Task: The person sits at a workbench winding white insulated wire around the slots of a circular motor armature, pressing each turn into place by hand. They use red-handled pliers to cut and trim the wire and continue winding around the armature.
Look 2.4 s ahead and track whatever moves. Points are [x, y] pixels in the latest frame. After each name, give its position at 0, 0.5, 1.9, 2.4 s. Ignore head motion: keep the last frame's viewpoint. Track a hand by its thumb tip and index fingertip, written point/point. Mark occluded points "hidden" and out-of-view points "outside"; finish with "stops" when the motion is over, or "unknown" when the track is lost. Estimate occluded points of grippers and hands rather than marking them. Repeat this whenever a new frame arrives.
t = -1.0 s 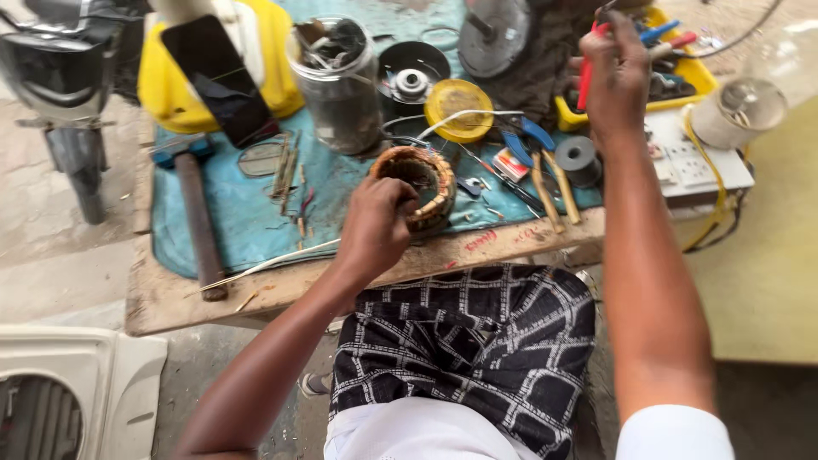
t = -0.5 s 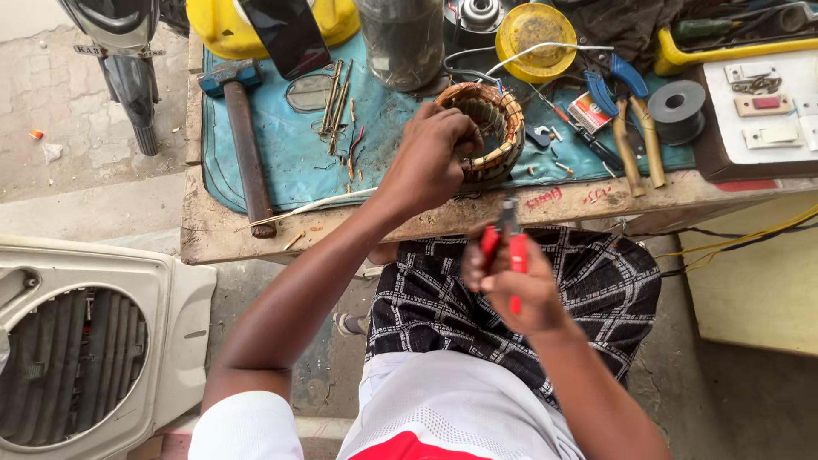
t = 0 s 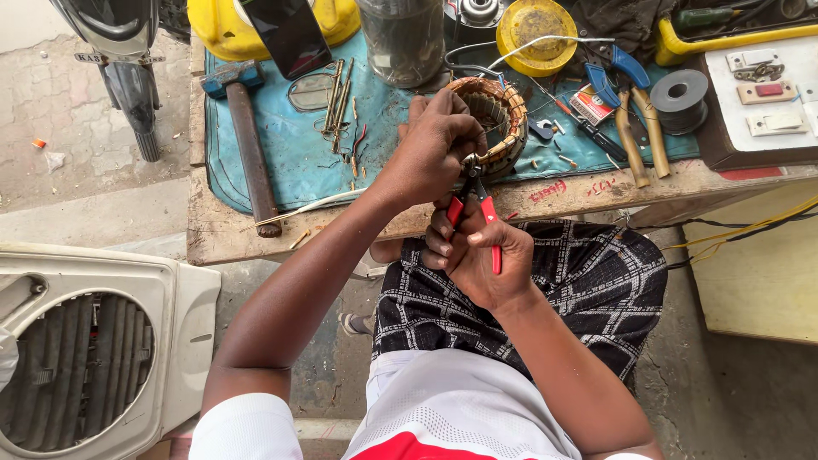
red-handled pliers: [476, 212] [475, 206] [487, 226] [753, 139]
left hand: [477, 154]/[480, 152] [473, 153]/[477, 155] [474, 124]/[478, 122] [631, 0]/outside
right hand: [481, 237]/[445, 208] [475, 229]/[454, 206] [494, 260]/[464, 218] [685, 160]/[748, 110]

